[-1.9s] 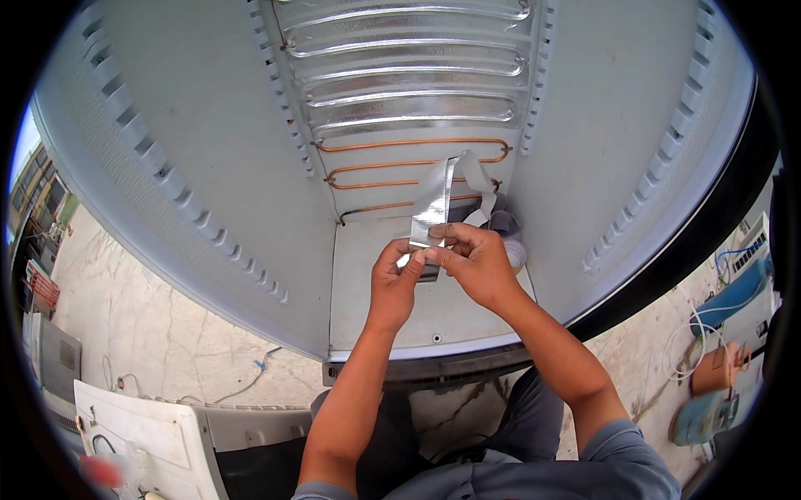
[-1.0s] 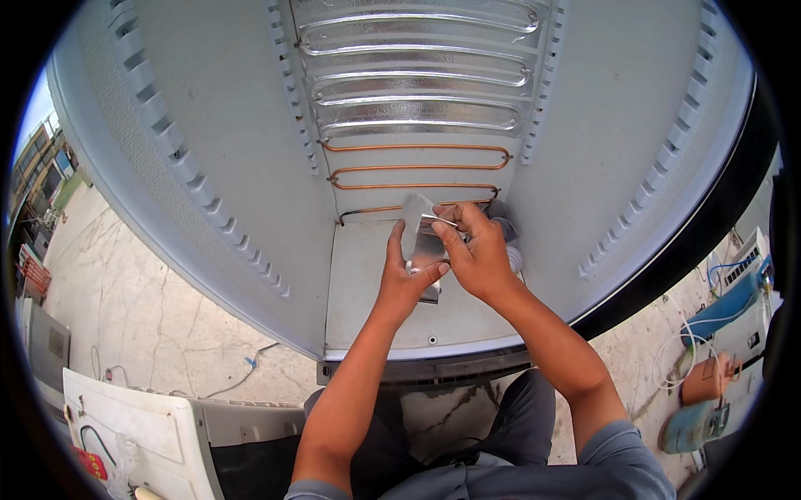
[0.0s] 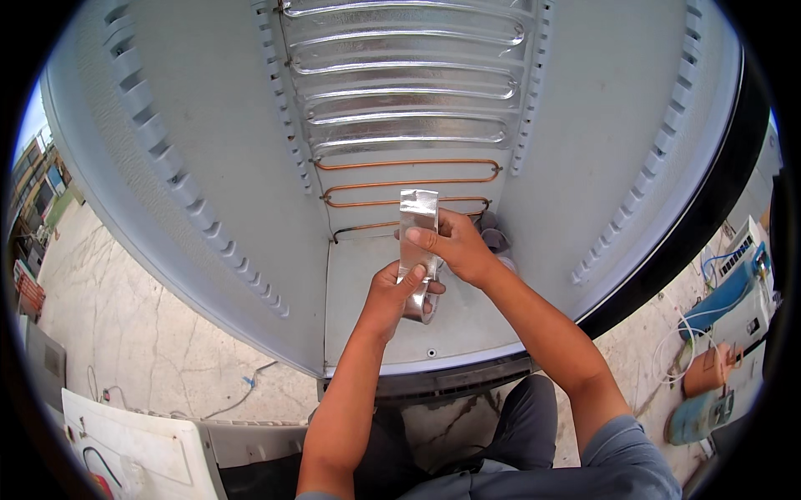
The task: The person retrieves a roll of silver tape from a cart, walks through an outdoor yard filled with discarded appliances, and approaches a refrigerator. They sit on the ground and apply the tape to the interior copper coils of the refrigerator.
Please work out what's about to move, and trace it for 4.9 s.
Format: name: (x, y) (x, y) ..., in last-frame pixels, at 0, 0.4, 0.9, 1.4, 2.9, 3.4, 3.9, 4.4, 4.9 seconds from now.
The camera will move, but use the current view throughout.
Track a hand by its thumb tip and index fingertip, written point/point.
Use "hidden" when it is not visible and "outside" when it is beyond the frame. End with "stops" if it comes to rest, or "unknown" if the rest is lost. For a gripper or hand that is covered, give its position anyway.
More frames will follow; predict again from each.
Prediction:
roll of silver foil tape: (419, 301) (421, 307) (419, 316) (420, 322) (414, 320) (403, 308) (404, 306) (407, 301) (410, 290)
strip of silver foil tape: (418, 231) (429, 214) (447, 206) (436, 262) (449, 246) (426, 242) (422, 245) (430, 241) (410, 264)
left hand: (425, 264)/(431, 268) (422, 266)/(436, 272) (424, 279)/(434, 288) (429, 281)/(437, 288) (421, 281)/(427, 291) (404, 272)/(411, 281) (407, 276)/(412, 283) (408, 273)/(413, 280) (408, 267)/(409, 263)
right hand: (413, 226)/(408, 228) (420, 173)/(403, 198) (493, 120)/(449, 137) (435, 241)/(418, 250) (443, 241)/(424, 247) (439, 287)/(441, 270) (431, 286)/(429, 282) (428, 276)/(425, 269) (421, 265)/(419, 263)

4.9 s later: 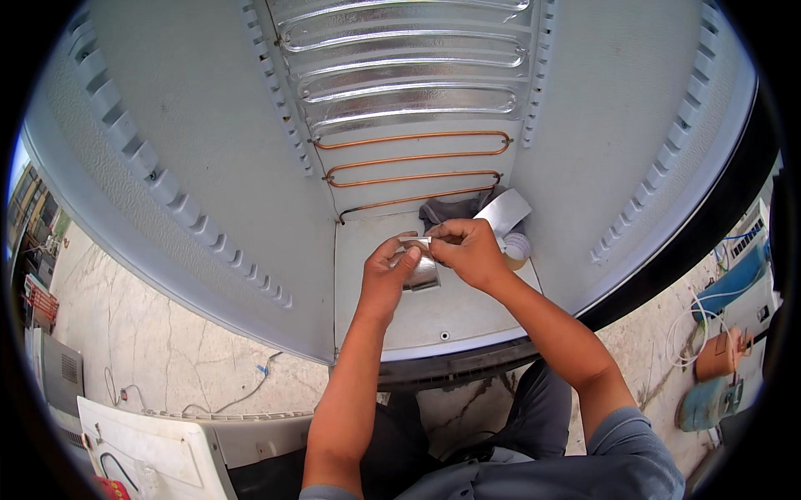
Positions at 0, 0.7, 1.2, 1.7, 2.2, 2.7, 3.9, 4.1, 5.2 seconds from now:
roll of silver foil tape: (421, 271) (424, 269) (401, 270) (395, 282) (376, 238) stops
strip of silver foil tape: (419, 244) (422, 241) (433, 244) (424, 244) (412, 226) (374, 218) (303, 114) (299, 106) (298, 112)
white scrap of tape backing paper: (503, 212) (504, 223) (503, 217) (495, 219) (491, 241) stops
left hand: (417, 248)/(418, 242) (418, 250)/(423, 251) (395, 249)/(404, 239) (372, 246)/(383, 257) (365, 220)/(352, 200) (398, 207)/(379, 183) (346, 92)/(357, 132) (345, 84)/(363, 126) (395, 125)/(407, 154)
right hand: (431, 245)/(429, 243) (422, 242)/(422, 243) (422, 224)/(416, 221) (419, 206)/(411, 211) (411, 176)/(396, 188) (343, 176)/(333, 179) (364, 207)/(402, 155) (372, 235)/(391, 200) (384, 246)/(388, 227)

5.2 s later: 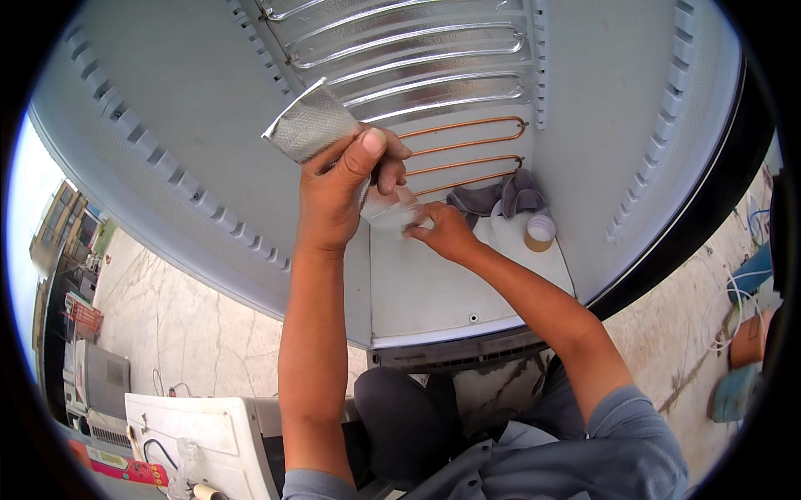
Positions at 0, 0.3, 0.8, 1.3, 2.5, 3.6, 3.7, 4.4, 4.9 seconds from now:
strip of silver foil tape: (313, 127) (354, 302) (473, 351) (487, 352) (495, 331) (491, 345) (493, 347) (478, 354) (451, 356)
left hand: (377, 138)/(399, 158) (438, 309)/(446, 287) (531, 406)/(528, 402) (532, 414)/(537, 408) (445, 301)/(471, 285) (444, 287)/(457, 276) (443, 286)/(454, 276) (433, 265)/(449, 266) (443, 251)/(455, 254)
right hand: (410, 236)/(413, 218) (431, 235)/(427, 222) (475, 305)/(487, 321) (499, 357)/(495, 374) (517, 362)/(509, 371) (534, 388)/(528, 398) (553, 407)/(549, 416) (553, 408)/(554, 403) (452, 250)/(445, 269)

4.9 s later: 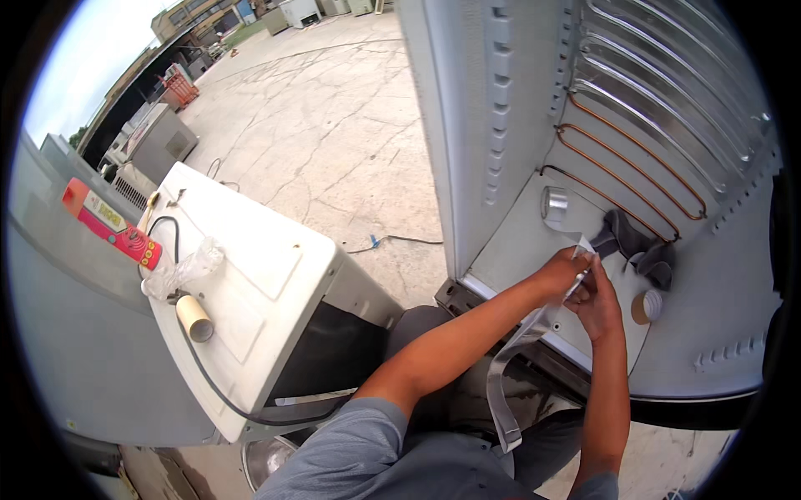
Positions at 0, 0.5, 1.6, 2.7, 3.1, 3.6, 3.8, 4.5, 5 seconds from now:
strip of silver foil tape: (517, 344) (530, 342) (528, 268) (502, 260) (506, 262) (508, 258) (509, 259) (524, 256) (533, 259)
small metal cutter blade: hidden hidden hidden hidden hidden hidden (615, 246) (585, 213) (580, 178)
left hand: (586, 254)/(590, 265) (594, 233)/(592, 246) (566, 220)/(565, 237) (523, 186)/(526, 190) (529, 186)/(532, 193) (534, 190)/(538, 192) (539, 194)/(543, 200) (555, 197)/(546, 163) (565, 206)/(558, 192)
right hand: (597, 260)/(575, 270) (609, 249)/(613, 240) (627, 254)/(626, 247) (624, 268)/(623, 263) (621, 264)/(620, 259) (624, 253)/(625, 251) (619, 234)/(620, 233) (598, 219)/(592, 222) (583, 214)/(583, 193)

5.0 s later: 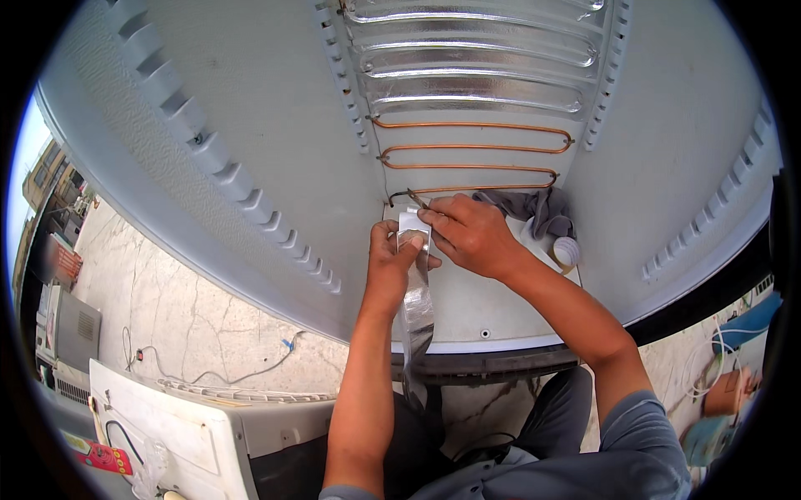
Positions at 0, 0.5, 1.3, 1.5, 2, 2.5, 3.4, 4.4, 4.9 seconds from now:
strip of silver foil tape: (417, 302) (416, 299) (432, 303) (434, 305) (434, 305) (455, 344) (456, 389) (484, 357) (487, 350)
small metal cutter blade: (419, 201) (453, 214) hidden hidden hidden (491, 257) hidden (493, 271) (501, 251)
left hand: (420, 236)/(408, 224) (413, 235)/(412, 234) (420, 236)/(421, 234) (424, 237)/(424, 235) (428, 233)/(425, 236) (451, 285)/(456, 290) (447, 358)/(450, 353) (459, 296)/(455, 287) (491, 278)/(483, 261)
right hand: (442, 232)/(429, 215) (444, 229)/(447, 214) (445, 231)/(444, 236) (449, 232)/(446, 239) (461, 216)/(447, 236) (480, 259)/(481, 253) (457, 336)/(452, 334) (493, 299)/(490, 263) (507, 272)/(499, 237)

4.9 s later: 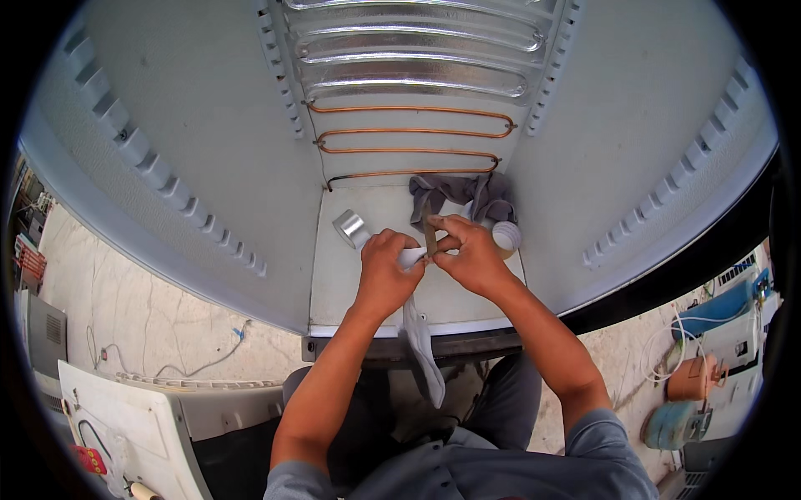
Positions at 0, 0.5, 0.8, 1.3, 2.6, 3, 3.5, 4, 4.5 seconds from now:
strip of silver foil tape: (419, 335) (379, 293) (372, 297) (373, 295) (381, 298) (384, 289) (382, 292) (384, 297) (382, 299)
small metal cutter blade: (431, 235) (411, 204) (405, 215) (380, 193) (393, 195) (403, 197) (398, 220) (393, 212) (393, 211)
left hand: (423, 262)/(413, 245) (370, 219)/(376, 219) (353, 217)/(360, 221) (357, 216)/(365, 222) (351, 210)/(360, 221) (362, 208)/(370, 214) (367, 212)/(373, 218) (384, 218)/(391, 230) (383, 217)/(393, 228)
right hand: (437, 256)/(429, 221) (415, 221)/(416, 188) (410, 221)/(406, 212) (373, 213)/(378, 211) (396, 190)/(407, 170) (401, 198)/(413, 182) (401, 221)/(403, 241) (408, 218)/(409, 243) (409, 220)/(407, 244)

